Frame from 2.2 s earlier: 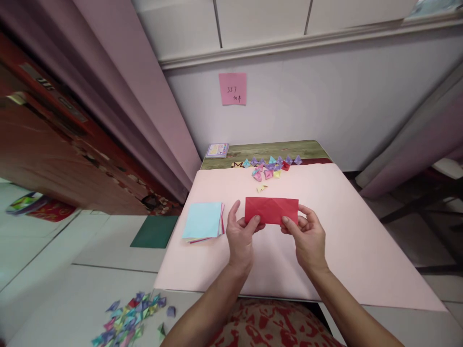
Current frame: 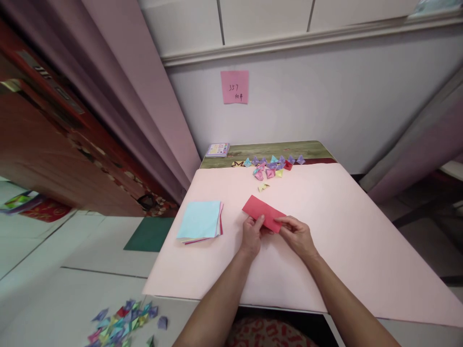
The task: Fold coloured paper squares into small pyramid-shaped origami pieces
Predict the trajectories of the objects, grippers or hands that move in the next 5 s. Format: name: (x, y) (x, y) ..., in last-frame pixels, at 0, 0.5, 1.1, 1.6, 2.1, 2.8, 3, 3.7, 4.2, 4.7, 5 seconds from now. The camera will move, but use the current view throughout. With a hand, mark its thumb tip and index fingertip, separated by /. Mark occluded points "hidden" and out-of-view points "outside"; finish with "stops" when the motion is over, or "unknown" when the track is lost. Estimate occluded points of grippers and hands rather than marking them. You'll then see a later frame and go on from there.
red origami paper square: (264, 213) (262, 214) (265, 216) (268, 223) (273, 217) (274, 223) (276, 225) (276, 224) (273, 219) (274, 221) (269, 219)
left hand: (265, 215)/(266, 216) (266, 220)/(269, 225) (272, 226)/(273, 226) (261, 218)/(258, 212) (273, 227)/(272, 225) (270, 226)/(270, 225) (272, 228)/(271, 228) (273, 228)/(272, 227) (270, 224)/(270, 223) (268, 223)/(268, 226) (261, 219)/(261, 213)
right hand: (278, 227)/(276, 222) (277, 228)/(277, 226) (277, 225)/(276, 226) (275, 230)/(275, 234) (278, 226)/(280, 221) (272, 240)/(281, 225) (271, 238)/(282, 224) (272, 235)/(281, 226) (277, 228)/(275, 229) (270, 234)/(270, 226) (267, 240)/(267, 221)

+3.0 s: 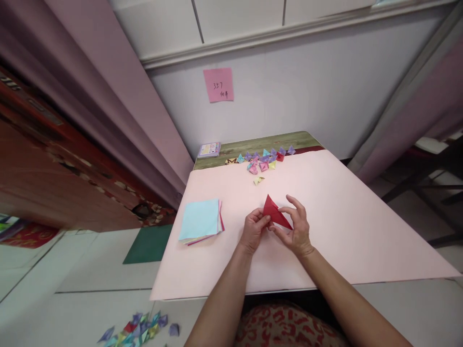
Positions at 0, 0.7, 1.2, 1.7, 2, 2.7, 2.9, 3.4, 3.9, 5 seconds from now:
red origami paper square: (275, 213) (274, 212) (272, 208) (272, 210) (267, 209) (272, 210) (273, 209) (275, 211) (278, 207) (266, 209)
left hand: (271, 216)/(271, 216) (272, 216)/(271, 215) (269, 213)/(269, 212) (267, 212)/(267, 215) (260, 210)/(259, 205) (264, 210)/(265, 204) (266, 211)/(269, 208) (267, 212)/(270, 212) (265, 211)/(264, 211) (268, 214)/(267, 211)
right hand: (272, 226)/(280, 210) (272, 222)/(279, 213) (276, 216)/(275, 217) (270, 222)/(269, 215) (268, 229)/(265, 210) (271, 221)/(269, 214) (272, 220)/(270, 214) (272, 221)/(270, 217) (277, 215)/(280, 203) (271, 220)/(271, 216)

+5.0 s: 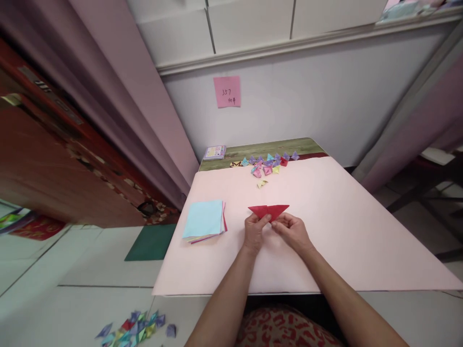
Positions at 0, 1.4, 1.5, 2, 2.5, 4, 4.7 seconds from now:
red origami paper square: (269, 211) (268, 212) (271, 213) (275, 212) (276, 215) (276, 224) (275, 229)
left hand: (271, 216)/(270, 213) (274, 216)/(271, 214) (274, 217)/(271, 214) (274, 218)/(275, 214) (272, 218)/(274, 215) (271, 221)/(274, 227) (269, 216)/(267, 219)
right hand: (274, 222)/(274, 219) (282, 221)/(289, 206) (282, 220)/(285, 208) (280, 219)/(282, 211) (279, 219)/(284, 213) (282, 219)/(279, 225) (278, 232)/(276, 228)

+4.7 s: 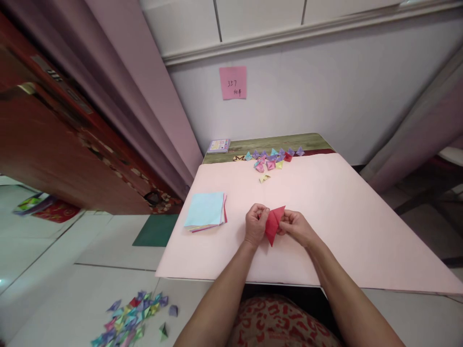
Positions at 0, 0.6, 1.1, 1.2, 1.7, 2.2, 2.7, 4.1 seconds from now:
red origami paper square: (273, 223) (273, 222) (272, 221) (270, 221) (268, 222) (262, 220) (268, 217) (264, 211)
left hand: (268, 210)/(267, 213) (269, 208)/(269, 216) (258, 205)/(267, 211) (255, 205)/(266, 211) (250, 204)/(261, 217) (244, 200)/(252, 215) (258, 206)/(262, 211) (262, 210)/(261, 216)
right hand: (276, 226)/(275, 222) (272, 220)/(271, 216) (267, 217)/(271, 218) (266, 218)/(269, 218) (264, 220)/(266, 225) (260, 235)/(260, 223) (269, 216)/(268, 219) (274, 218)/(270, 214)

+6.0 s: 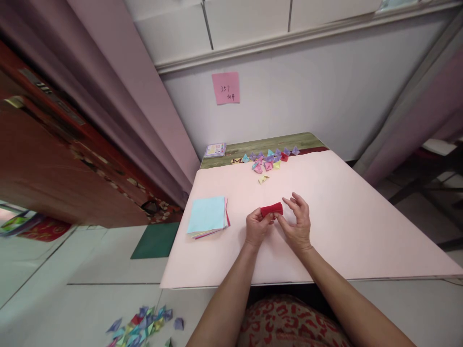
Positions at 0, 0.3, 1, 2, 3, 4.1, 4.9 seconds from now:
left hand: (275, 214)/(273, 211) (275, 214)/(274, 209) (267, 212)/(267, 207) (271, 213)/(260, 199) (273, 213)/(267, 206) (271, 212)/(263, 206) (271, 212)/(266, 207)
right hand: (279, 213)/(284, 200) (280, 214)/(280, 203) (270, 220)/(266, 211) (278, 214)/(278, 208) (279, 211)/(278, 211) (276, 215)/(272, 205) (276, 214)/(274, 212)

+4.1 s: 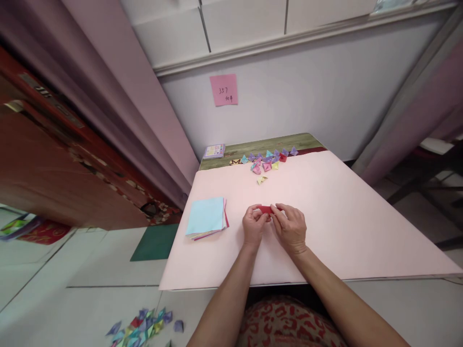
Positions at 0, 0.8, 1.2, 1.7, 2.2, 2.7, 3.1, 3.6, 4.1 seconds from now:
red origami paper square: (266, 209) (268, 212) (274, 212) (277, 222) (280, 220) (279, 220) (277, 221) (276, 218) (273, 214)
left hand: (269, 213)/(261, 207) (269, 213)/(265, 208) (276, 217)/(271, 208) (274, 217)/(272, 220) (276, 219)/(276, 218) (278, 222)/(278, 225) (275, 220)/(274, 225) (274, 218)/(273, 223) (271, 213)/(265, 207)
right hand: (275, 216)/(270, 206) (274, 214)/(273, 212) (278, 212)/(276, 216) (280, 216)/(280, 224) (281, 215)/(283, 223) (281, 214)/(282, 223) (281, 219)/(281, 228) (281, 216)/(279, 225) (276, 215)/(277, 208)

